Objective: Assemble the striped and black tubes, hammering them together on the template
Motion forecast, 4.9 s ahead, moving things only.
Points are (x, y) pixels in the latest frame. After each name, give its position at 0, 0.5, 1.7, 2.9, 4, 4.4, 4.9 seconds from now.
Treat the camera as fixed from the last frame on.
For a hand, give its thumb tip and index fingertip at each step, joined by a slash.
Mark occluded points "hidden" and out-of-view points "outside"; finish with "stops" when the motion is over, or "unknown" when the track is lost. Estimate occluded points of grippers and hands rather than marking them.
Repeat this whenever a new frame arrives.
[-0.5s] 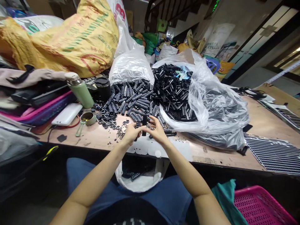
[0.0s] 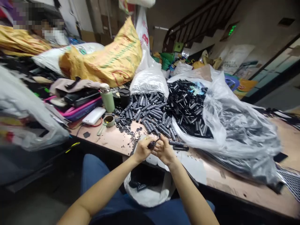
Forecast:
small hammer with black handle: (183, 158) (183, 158) (183, 158) (167, 154) (175, 158) (175, 158) hidden
striped tube: (150, 145) (148, 143) hidden (146, 150) hidden hidden hidden
black tube: (155, 144) (170, 156) hidden (146, 149) hidden hidden hidden
striped tube: hidden hidden hidden hidden hidden (149, 142) (155, 136)
black tube: hidden hidden hidden hidden (182, 119) (162, 136) (161, 143)
left hand: (156, 144)/(157, 141) (153, 137)/(156, 136) (157, 152)/(160, 145) (160, 164)/(158, 148) unknown
right hand: (162, 135)/(154, 140) (162, 160)/(173, 143) (156, 154)/(158, 142) (166, 163)/(164, 163) (183, 121)/(183, 123) (173, 138)/(168, 135) (158, 144)/(159, 129)

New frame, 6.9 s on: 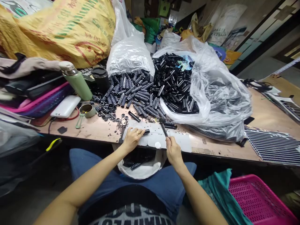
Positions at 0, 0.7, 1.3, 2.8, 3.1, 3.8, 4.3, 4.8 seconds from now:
small hammer with black handle: (165, 132) (147, 136) (161, 131) (170, 138) (170, 138) (170, 138) (170, 138) (168, 135)
striped tube: (134, 116) (134, 116) (136, 119) (132, 123) (136, 128) (140, 134) (149, 131) (147, 133)
black tube: hidden hidden hidden (146, 135) (141, 133) (142, 132) (150, 130) (148, 131)
left hand: (139, 135)/(145, 131) (146, 137)/(148, 131) (139, 120)/(139, 123) (135, 113)/(140, 112) (138, 116)/(142, 115) (144, 120)/(148, 125) (146, 134)/(150, 129) (143, 135)/(150, 132)
right hand: (166, 139)/(165, 142) (149, 143)/(150, 146) (154, 136)/(158, 125) (143, 145)/(149, 124) (141, 144)/(144, 118) (140, 142)/(145, 121) (152, 136)/(157, 126) (168, 141)/(166, 144)

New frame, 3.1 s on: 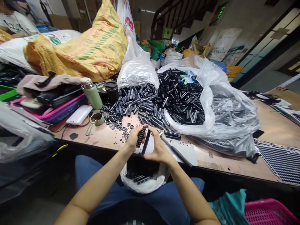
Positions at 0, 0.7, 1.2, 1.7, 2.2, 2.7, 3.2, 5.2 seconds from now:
small hammer with black handle: (175, 149) (175, 149) (175, 149) (172, 146) (148, 152) (148, 147) (164, 146) (171, 149)
striped tube: (141, 137) (144, 143) (153, 141) (151, 143) hidden hidden hidden hidden
black tube: (146, 142) (147, 142) (154, 140) (152, 141) hidden hidden hidden hidden
left hand: (144, 126)/(147, 125) (149, 129)/(152, 135) (150, 144)/(154, 139) (147, 145)/(154, 142) (156, 154)/(156, 140) (157, 154)/(157, 140) (145, 124)/(144, 121) (142, 138)/(140, 134)
right hand: (145, 154)/(149, 128) (144, 151)/(149, 131) (156, 147)/(160, 136) (172, 152)/(170, 155) (154, 157)/(154, 160) (151, 150)/(153, 153) (166, 147)/(168, 149) unknown

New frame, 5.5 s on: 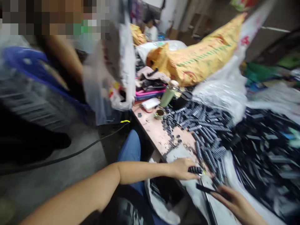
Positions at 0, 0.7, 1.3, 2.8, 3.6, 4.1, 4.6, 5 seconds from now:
striped tube: (195, 170) (195, 164) (188, 171) (179, 153) (187, 164) (191, 173) (194, 178) (194, 179)
black tube: (210, 191) (204, 165) (193, 160) (185, 157) (193, 178) (196, 175) (197, 181) (196, 182)
left hand: (199, 179)/(198, 171) (204, 173)/(196, 171) (189, 171)/(190, 172) (186, 159)/(181, 157) (198, 159)/(196, 159) (205, 166)/(201, 167) (208, 172)/(201, 176) (208, 175)/(201, 178)
right hand: (216, 195)/(220, 197) (211, 180)/(211, 168) (201, 173)/(199, 172) (194, 166)/(191, 160) (184, 184)/(200, 171) (185, 184)/(207, 166) (186, 189)/(206, 171) (186, 188)/(207, 174)

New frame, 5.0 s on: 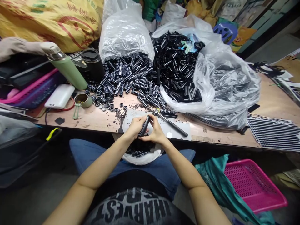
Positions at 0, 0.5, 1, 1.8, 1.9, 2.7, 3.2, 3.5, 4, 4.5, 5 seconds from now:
small hammer with black handle: (171, 124) (171, 124) (170, 124) (146, 132) (145, 133) (163, 123) (171, 123) stops
striped tube: (143, 126) (143, 128) (149, 122) hidden hidden hidden hidden hidden hidden hidden hidden
black tube: (145, 126) (145, 128) (150, 121) hidden hidden hidden hidden hidden hidden hidden hidden
striped tube: hidden hidden hidden hidden hidden hidden (127, 95) (145, 112) (140, 118) (139, 121) (137, 121)
black tube: hidden hidden hidden hidden hidden hidden (161, 77) (152, 115) (150, 115) (158, 127) (151, 129)
left hand: (149, 114)/(148, 121) (147, 116)/(148, 122) (147, 125)/(151, 121) (153, 134)/(153, 123) (152, 132)/(153, 121) (123, 88)/(122, 84) (133, 96)/(131, 95) (147, 113)/(145, 111) (145, 108)/(147, 109) (137, 124)/(138, 119) (138, 110)/(142, 109)
right hand: (140, 137)/(148, 114) (140, 138)/(147, 116) (161, 125)/(166, 118) (152, 138)/(153, 140) (150, 138)/(152, 142) (162, 110)/(163, 109) (161, 78)/(162, 76) (154, 113)/(153, 114) (145, 124)/(153, 101) (152, 137)/(159, 118) (146, 143)/(153, 115)

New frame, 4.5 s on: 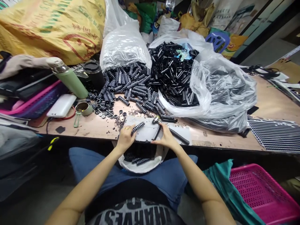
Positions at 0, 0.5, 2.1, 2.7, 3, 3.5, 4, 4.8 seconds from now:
small hammer with black handle: (172, 131) (172, 131) (159, 132) (160, 127) (159, 130) (163, 133) (167, 136) (167, 136)
black tube: (157, 133) (150, 136) (142, 129) hidden hidden hidden hidden hidden
striped tube: (124, 101) (124, 101) (124, 101) (124, 101) (119, 99) (138, 117) (137, 127) (145, 128)
black tube: hidden hidden hidden hidden hidden (144, 122) (142, 131) (146, 126)
left hand: (136, 131)/(136, 125) (136, 117)/(140, 115) (149, 136)/(149, 126) (133, 108)/(131, 105) (126, 99)/(122, 97) (147, 118)/(142, 119) (140, 116)/(143, 114) (143, 131)/(146, 125)
right hand: (151, 144)/(158, 123) (145, 150)/(151, 122) (160, 139)/(159, 141) (163, 131)/(164, 133) (162, 120)/(162, 118) (141, 131)/(145, 116) (138, 147)/(145, 115) (149, 133)/(152, 123)

